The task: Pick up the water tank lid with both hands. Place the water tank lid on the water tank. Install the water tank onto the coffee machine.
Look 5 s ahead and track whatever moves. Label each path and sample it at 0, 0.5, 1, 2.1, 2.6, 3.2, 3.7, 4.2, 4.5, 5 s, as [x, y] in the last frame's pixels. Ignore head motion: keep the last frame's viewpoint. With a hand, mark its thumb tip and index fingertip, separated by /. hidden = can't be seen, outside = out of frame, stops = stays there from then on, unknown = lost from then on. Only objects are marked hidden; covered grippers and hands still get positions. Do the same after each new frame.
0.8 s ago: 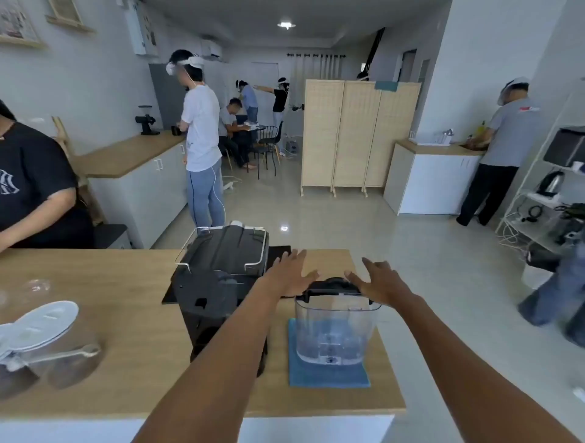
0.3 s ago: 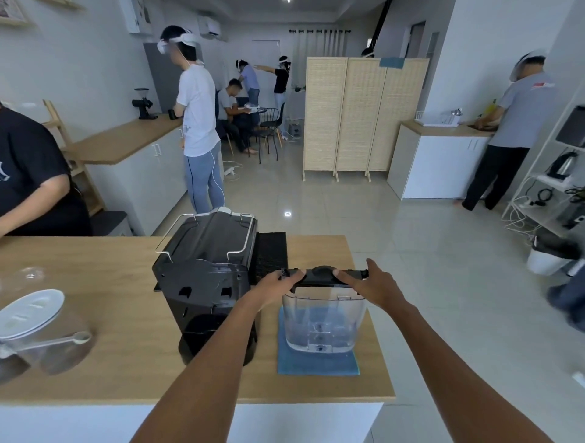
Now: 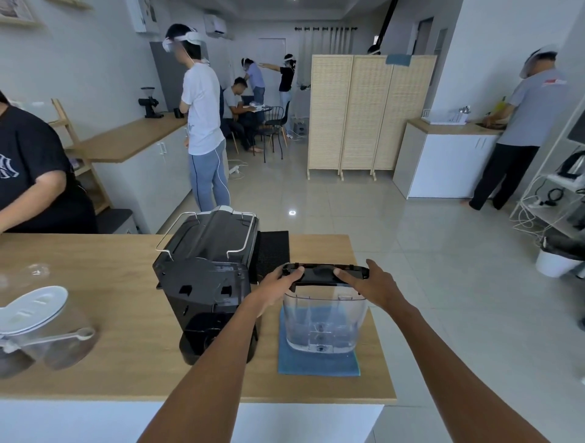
black water tank lid: [324, 273] [325, 269] [326, 268] [325, 283] [322, 288] [223, 284] [190, 278] [188, 274] [192, 277] [191, 278]
clear plastic water tank: [324, 319] [324, 319] [324, 319] [323, 323] [321, 327] [230, 332] [203, 323] stops
left hand: [305, 267]/[299, 269] [302, 272]/[298, 254] [303, 249]/[293, 243] [317, 298]/[297, 261] [307, 315]/[294, 269] [202, 315]/[181, 263] [176, 302]/[154, 257] [172, 294]/[154, 254] [176, 302]/[158, 261] [178, 307]/[152, 261]
right hand: [338, 270]/[361, 263] [337, 274]/[360, 244] [338, 276]/[360, 244] [342, 296]/[356, 262] [338, 319]/[351, 272] [240, 318]/[261, 262] [204, 305]/[233, 261] [205, 301]/[233, 263] [209, 307]/[234, 269] [212, 309]/[235, 267]

